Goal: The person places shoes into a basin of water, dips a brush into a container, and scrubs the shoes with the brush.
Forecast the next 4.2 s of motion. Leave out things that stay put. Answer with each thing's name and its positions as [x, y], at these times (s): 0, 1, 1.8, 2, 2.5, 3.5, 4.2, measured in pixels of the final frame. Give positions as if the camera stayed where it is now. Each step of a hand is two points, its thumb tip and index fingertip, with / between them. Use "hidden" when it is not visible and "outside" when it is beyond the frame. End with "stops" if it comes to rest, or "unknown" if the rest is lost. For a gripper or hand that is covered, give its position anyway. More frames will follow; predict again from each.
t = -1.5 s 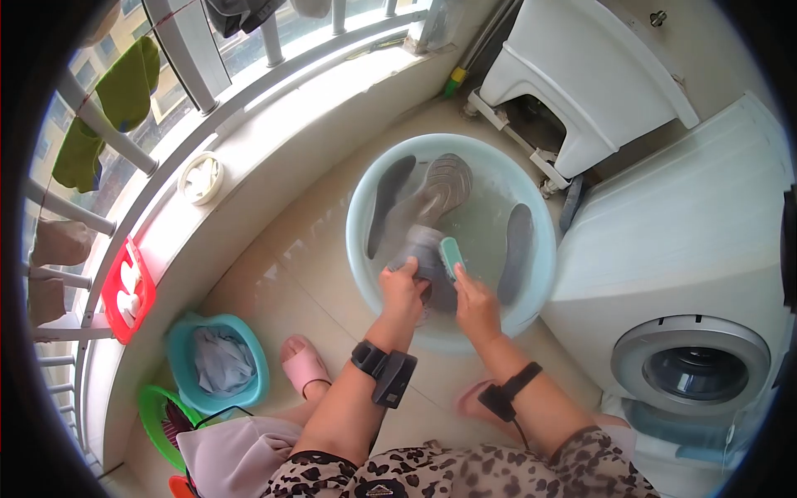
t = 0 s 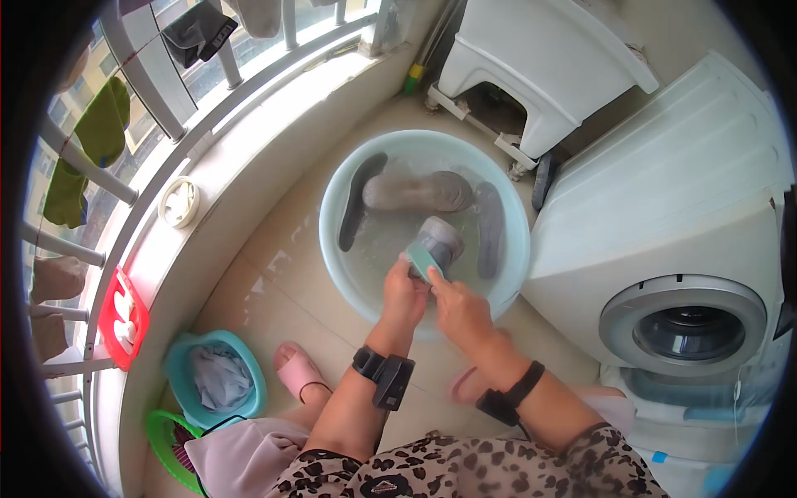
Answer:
gray lace-up sneaker: [435, 247] [420, 281] [414, 289] [415, 288] [420, 288] [434, 291] [449, 295]
mint green scrub brush: [423, 261] [689, 357] [572, 396] [564, 367] [571, 362] hidden [625, 348]
white plastic jar: hidden hidden [555, 403] [556, 372] [542, 360] stops
left hand: [408, 256]/[425, 251] [385, 260]/[394, 261] [378, 280]/[381, 280] [377, 281]/[382, 283] [380, 285]/[387, 287] [393, 291]/[396, 292] [426, 290]/[432, 283]
right hand: [439, 290]/[435, 266] [677, 388]/[683, 379] [560, 411]/[567, 410] [555, 384]/[561, 382] [575, 377]/[575, 375] [537, 370]/[530, 368] [644, 370]/[634, 359]

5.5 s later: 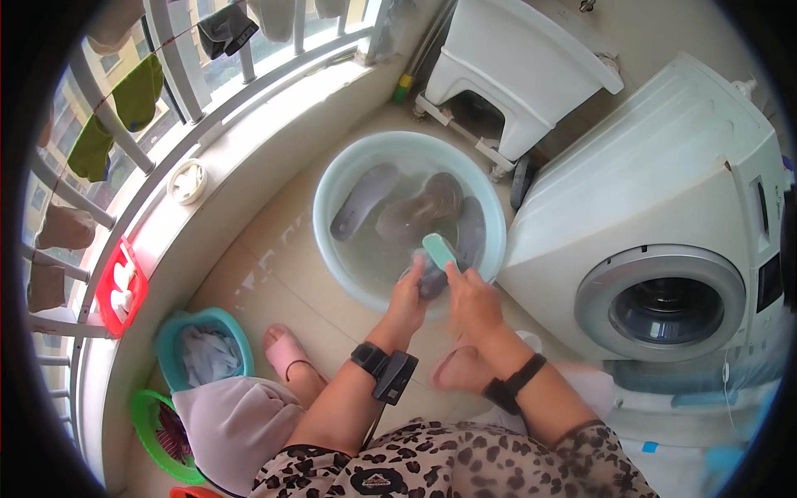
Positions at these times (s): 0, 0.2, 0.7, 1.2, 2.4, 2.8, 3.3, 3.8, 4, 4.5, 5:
gray lace-up sneaker: [430, 276] [424, 278] [411, 260] [395, 268] [436, 259] [438, 254] [452, 272] [445, 271] [442, 258] [432, 266] [429, 266]
mint green scrub brush: [440, 253] [445, 275] [444, 290] [423, 277] [411, 265] [412, 257] [439, 270] [466, 284] [477, 290] [457, 223] [448, 254]
left hand: [417, 258]/[435, 260] [423, 267]/[425, 265] [390, 253]/[401, 254] [364, 262]/[375, 260] [382, 255]/[429, 259] [377, 251]/[426, 253] [457, 309]/[459, 301] [413, 241]/[443, 243] [434, 254]/[446, 251] [438, 272]/[441, 263] [437, 288]/[443, 276]
right hand: [452, 293]/[448, 271] [458, 309]/[457, 290] [456, 322]/[455, 301] [422, 301]/[423, 291] [423, 293]/[421, 273] [425, 285]/[422, 266] [491, 266]/[477, 285] [460, 304]/[456, 292] [465, 298]/[472, 284] [463, 255]/[455, 234] [461, 280]/[452, 265]

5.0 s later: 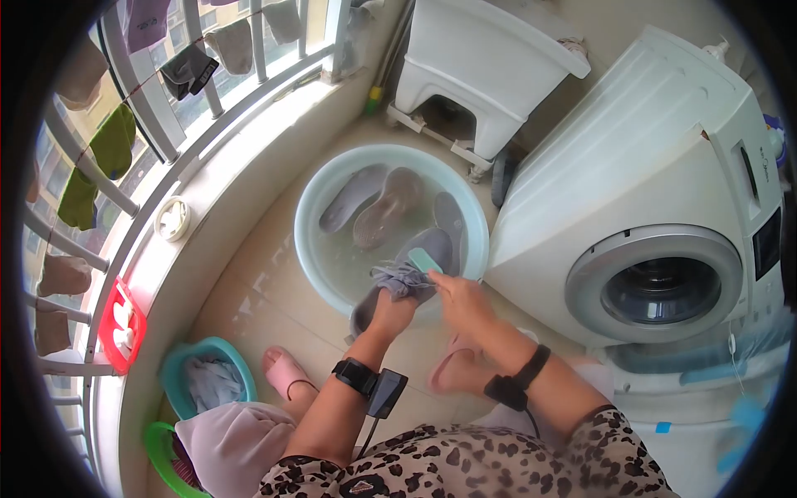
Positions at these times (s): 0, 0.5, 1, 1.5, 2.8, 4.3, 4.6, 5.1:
gray lace-up sneaker: [407, 276] [417, 265] [387, 281] [377, 305] [359, 309] [377, 297] stops
mint green scrub brush: [425, 263] [487, 228] [467, 242] [389, 294] [347, 288] [439, 266] [435, 274] [392, 288]
left hand: [418, 297]/[423, 285] [435, 302]/[432, 277] [405, 288]/[415, 292] [406, 317]/[415, 318] [401, 308]/[398, 295] [393, 299]/[401, 296] [383, 287]/[400, 284] [388, 297]/[400, 296]
right hand: [440, 287]/[431, 273] [470, 249]/[475, 237] [473, 257]/[474, 246] [412, 310]/[406, 299] [373, 300]/[359, 286] [449, 286]/[447, 271] [434, 304]/[433, 289] [411, 306]/[408, 296]

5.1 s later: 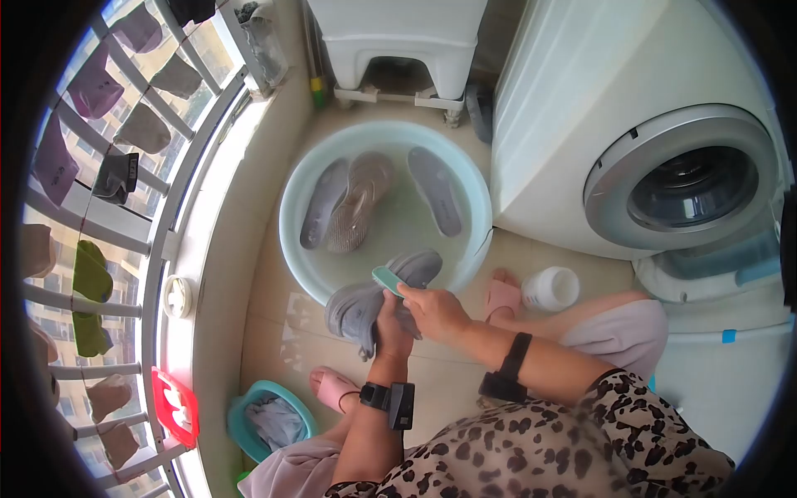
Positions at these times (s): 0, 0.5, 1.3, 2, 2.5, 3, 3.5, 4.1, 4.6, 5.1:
gray lace-up sneaker: [377, 298] [378, 298] [401, 275] [396, 295] [386, 295] [395, 291] [389, 294] stops
mint green scrub brush: [390, 281] [426, 256] [454, 219] [400, 242] [398, 260] [406, 282] [577, 283] hidden hidden [542, 261]
left hand: [391, 291]/[405, 283] [386, 288]/[406, 283] [368, 281]/[392, 269] [403, 296]/[407, 297] [390, 295]/[391, 292] [395, 293]/[395, 289] [373, 288]/[376, 281] [368, 289]/[374, 283] [364, 292]/[370, 285] [370, 286]/[378, 279]
right hand: [417, 294]/[411, 282] [431, 275]/[430, 270] [461, 238]/[462, 230] [424, 262]/[409, 244] [419, 284]/[407, 264] [430, 300]/[420, 286] [585, 273]/[591, 278] [540, 310]/[540, 312] [550, 307]/[546, 307] [572, 260]/[562, 255]

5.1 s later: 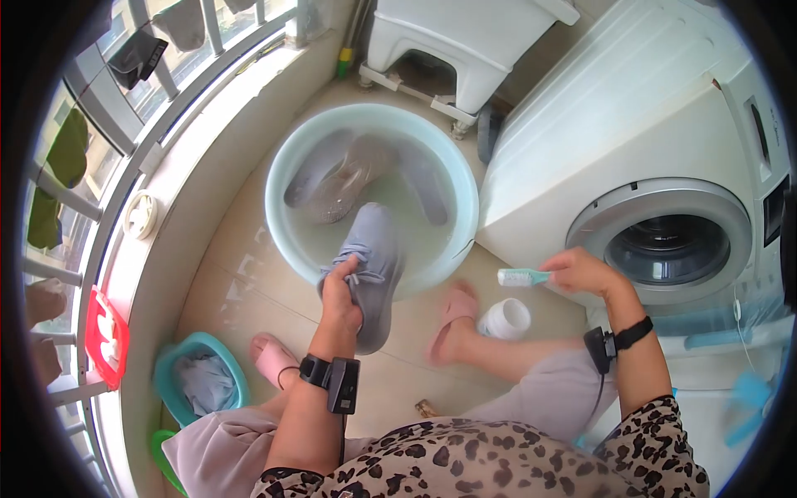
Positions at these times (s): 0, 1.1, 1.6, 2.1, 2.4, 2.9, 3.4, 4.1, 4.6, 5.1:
gray lace-up sneaker: [370, 271] [378, 268] [373, 267] [380, 267] [348, 280] [344, 290] [353, 273] [334, 284] [345, 287] [350, 251]
mint green scrub brush: [523, 276] [361, 282] [385, 263] [405, 216] [382, 236] [358, 269] [409, 260] [401, 275] [325, 259] [342, 194]
left hand: [353, 256]/[361, 252] [333, 253]/[366, 251] [332, 254]/[366, 246] [349, 255]/[379, 250] [392, 275]/[389, 275] [400, 297]/[397, 292] [350, 271]/[340, 271] [319, 280]/[314, 260] [326, 274]/[319, 257] [337, 236]/[350, 233]
right hand: [551, 281]/[542, 276] [384, 309]/[372, 286] [411, 297]/[395, 272] [419, 238]/[411, 219] [397, 260]/[390, 243] [390, 279]/[376, 265] [410, 284]/[414, 261] [414, 287]/[407, 281] [351, 277]/[343, 270] [369, 225]/[358, 202]

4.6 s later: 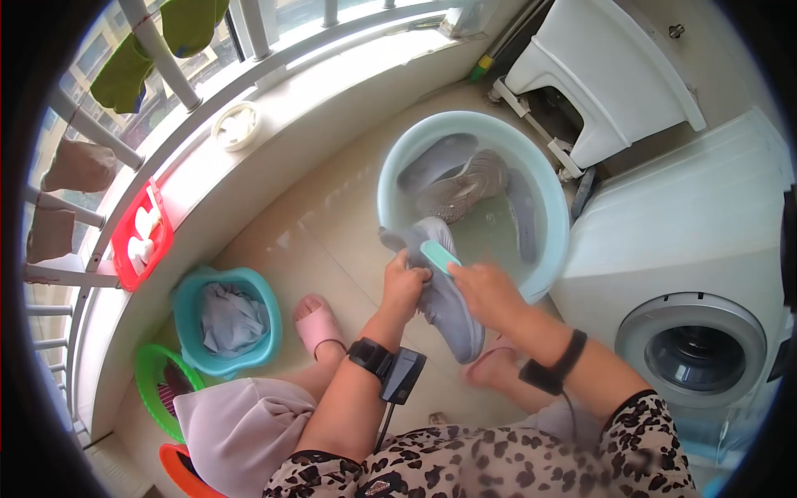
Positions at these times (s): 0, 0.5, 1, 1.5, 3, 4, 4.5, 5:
gray lace-up sneaker: [441, 289] [492, 267] [512, 245] [498, 240] [507, 251] [508, 235] [512, 240] [516, 271]
mint green scrub brush: [440, 258] [508, 212] [512, 271] [515, 285] [559, 300] [545, 279] [570, 284] [529, 245]
left hand: [428, 270]/[425, 250] [492, 249]/[495, 249] [480, 227]/[520, 228] [448, 217]/[494, 219] [523, 277]/[527, 271] [518, 244]/[518, 238] [517, 250]/[517, 240] [524, 268]/[525, 253]
right hand: [459, 285]/[453, 274] [522, 251]/[517, 225] [519, 313]/[519, 285] [526, 322]/[525, 297] [572, 343]/[574, 316] [556, 321]/[558, 295] [578, 324]/[581, 298] [549, 291]/[547, 263]

